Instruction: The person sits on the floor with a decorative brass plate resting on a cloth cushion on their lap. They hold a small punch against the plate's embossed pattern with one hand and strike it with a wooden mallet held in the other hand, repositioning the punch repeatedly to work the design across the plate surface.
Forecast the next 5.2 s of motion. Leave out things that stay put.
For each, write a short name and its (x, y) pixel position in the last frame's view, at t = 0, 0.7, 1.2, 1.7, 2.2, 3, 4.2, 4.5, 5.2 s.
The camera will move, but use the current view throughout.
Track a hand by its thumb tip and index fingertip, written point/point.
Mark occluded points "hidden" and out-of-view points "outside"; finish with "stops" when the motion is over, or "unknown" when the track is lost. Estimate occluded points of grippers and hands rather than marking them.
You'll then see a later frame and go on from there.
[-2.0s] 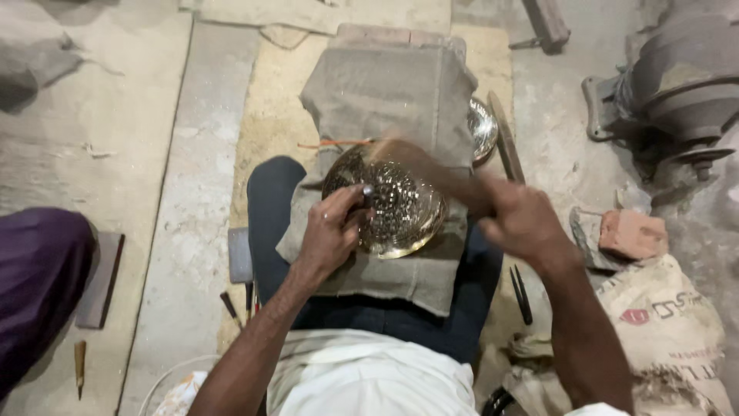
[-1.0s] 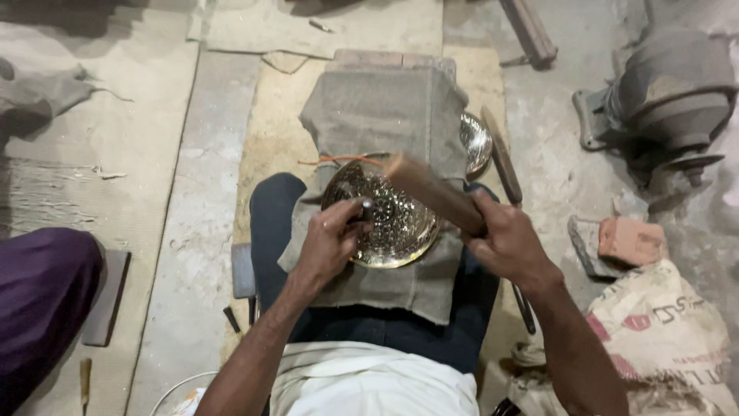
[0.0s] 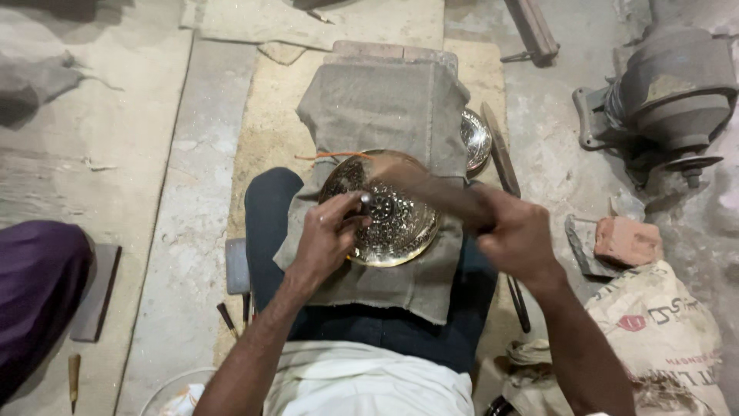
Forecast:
wooden mallet stick: (453, 199) (462, 211) (466, 205) (460, 214) (450, 227) (444, 229) (446, 274) (453, 270) (474, 269)
small metal punch: (365, 203) (384, 203) (378, 203) (380, 201) (377, 202) (375, 200) (388, 206) (389, 204) (395, 206)
left hand: (359, 217)/(366, 196) (372, 216)/(383, 199) (369, 215)/(384, 197) (369, 217)/(385, 197) (366, 215)/(384, 198) (363, 212)/(381, 197) (379, 221)/(391, 211) (383, 221)/(393, 211) (376, 219)/(400, 207)
right hand: (463, 223)/(465, 192) (459, 248)/(482, 195) (470, 234)/(472, 194) (472, 251)/(472, 209) (466, 262)/(472, 217) (470, 265)/(474, 219) (444, 309)/(447, 285) (443, 301)/(457, 279) (449, 303)/(463, 284)

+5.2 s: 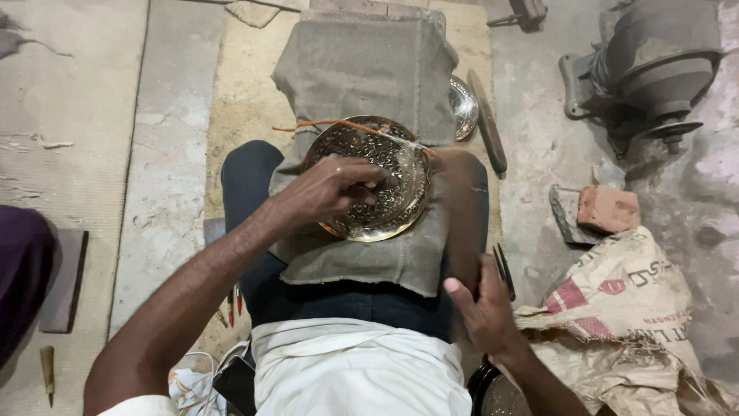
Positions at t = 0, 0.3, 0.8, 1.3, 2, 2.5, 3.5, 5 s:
wooden mallet stick: (465, 243) (445, 246) (463, 243) (461, 226) (459, 227) (472, 228) (450, 226) (403, 122)
small metal punch: (385, 180) (380, 180) (385, 178) (388, 176) (390, 178) (389, 178) (385, 175) (348, 185)
left hand: (365, 194)/(390, 181) (359, 192)/(390, 177) (365, 191)/(391, 182) (379, 193)/(393, 175) (381, 194)/(396, 173) (381, 196)/(395, 174) (382, 187)/(397, 169) (366, 194)/(361, 188)
right hand: (441, 277)/(454, 258) (447, 276)/(459, 258) (445, 278)/(459, 268) (457, 271)/(465, 249) (456, 260)/(470, 244) (452, 266)/(466, 252) (464, 259)/(466, 253) (436, 155)/(431, 127)

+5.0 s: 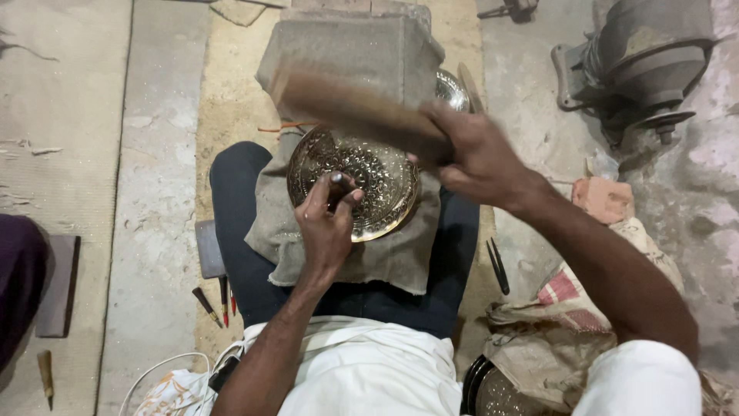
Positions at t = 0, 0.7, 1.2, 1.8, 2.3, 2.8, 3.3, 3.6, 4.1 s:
wooden mallet stick: (387, 120) (409, 162) (393, 158) (412, 171) (392, 150) (408, 174) (392, 168) (411, 176) (416, 183)
small metal punch: (336, 184) (334, 196) (338, 189) (339, 199) (343, 189) (340, 198) (344, 191) (344, 200) (344, 203)
left hand: (354, 192)/(350, 186) (345, 199)/(351, 180) (351, 198)/(352, 187) (340, 211)/(358, 186) (355, 199)/(358, 187) (349, 203)/(358, 188) stops
right hand: (420, 152)/(415, 124) (432, 179)/(412, 141) (431, 176)/(415, 142) (444, 186)/(427, 155) (438, 175)/(418, 148) (432, 184)/(415, 150) (439, 187)/(415, 137) (445, 188)/(422, 149) (456, 200)/(435, 167)

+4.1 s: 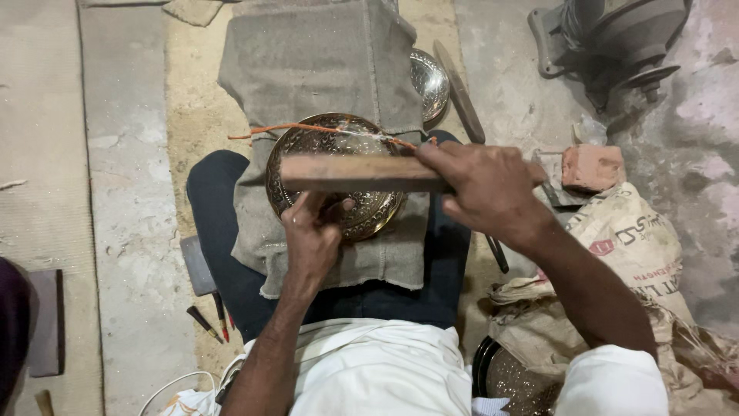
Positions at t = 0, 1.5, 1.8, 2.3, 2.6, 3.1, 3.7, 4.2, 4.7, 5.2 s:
wooden mallet stick: (402, 173) (440, 170) (418, 138) (385, 104) (391, 112) (387, 125) (397, 132) (395, 126) (412, 136) (417, 136)
small metal punch: (329, 203) (327, 141) (328, 146) (331, 150) (328, 147) (330, 149) (325, 153) (330, 147) (350, 142) (357, 144)
left hand: (335, 204)/(344, 190) (330, 158)/(334, 132) (326, 158)/(335, 133) (327, 162)/(332, 146) (325, 164)/(330, 141) (319, 162)/(330, 144) (324, 161)/(329, 149) (323, 165)/(330, 150) (342, 164)/(357, 132) (345, 163)/(356, 143)
right hand: (446, 186)/(420, 153) (446, 209)/(462, 165) (456, 175)/(446, 126) (418, 140)/(397, 89) (439, 130)/(414, 87) (432, 147)/(401, 93) (439, 152)/(400, 98) (443, 160)/(420, 122) (431, 178)/(439, 130) (449, 173)/(440, 127)

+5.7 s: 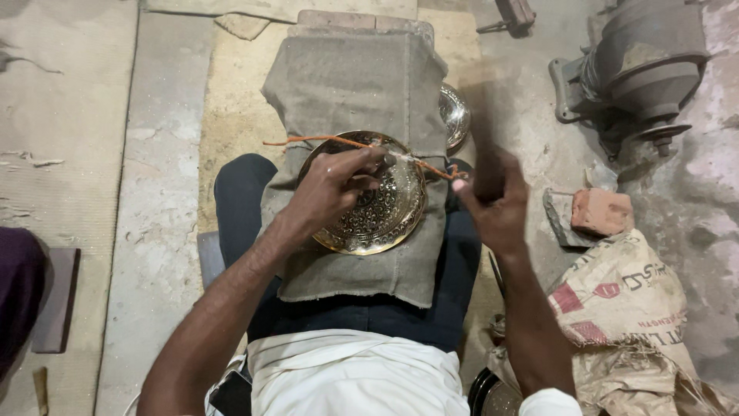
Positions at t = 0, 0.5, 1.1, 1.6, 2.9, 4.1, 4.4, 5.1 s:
wooden mallet stick: (487, 144) (473, 139) (448, 154) (431, 167) (419, 161) (425, 153) (446, 129) (426, 157)
small metal punch: (387, 161) (387, 161) (390, 161) (387, 165) (371, 173) (376, 164) stops
left hand: (371, 178)/(386, 152) (370, 177)/(389, 151) (374, 180)/(387, 157) (373, 183)/(387, 167) (366, 180)/(379, 164) (354, 176)/(377, 156) (360, 177)/(380, 155) (359, 183)/(376, 165)
right hand: (457, 181)/(478, 141) (468, 196)/(465, 150) (455, 193)/(465, 155) (448, 203)/(451, 168) (443, 171)/(442, 137) (469, 185)/(452, 139) (470, 186)/(461, 145) (460, 193)/(452, 152)

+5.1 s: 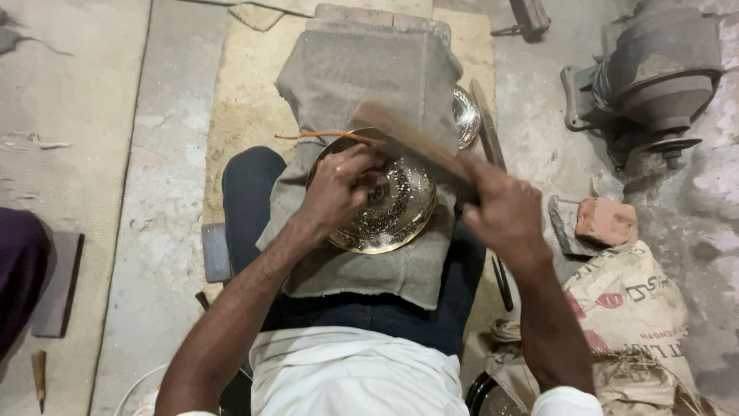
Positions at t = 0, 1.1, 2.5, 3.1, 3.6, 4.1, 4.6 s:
wooden mallet stick: (436, 153) (430, 138) (428, 146) (428, 152) (430, 151) (435, 138) (432, 128)
small metal punch: (385, 156) (385, 160) (376, 158) (375, 160) (380, 158) (387, 154) (358, 149)
left hand: (368, 175)/(387, 158) (375, 180)/(391, 153) (357, 173)/(382, 144) (369, 170)/(384, 145) (361, 173)/(381, 154) (366, 172)/(386, 155) (360, 168)/(364, 139)
right hand: (468, 190)/(463, 149) (448, 168)/(460, 129) (474, 170)/(453, 123) (466, 179)/(456, 135) (475, 186)/(456, 138) (460, 194)/(458, 153) (432, 187)/(439, 152)

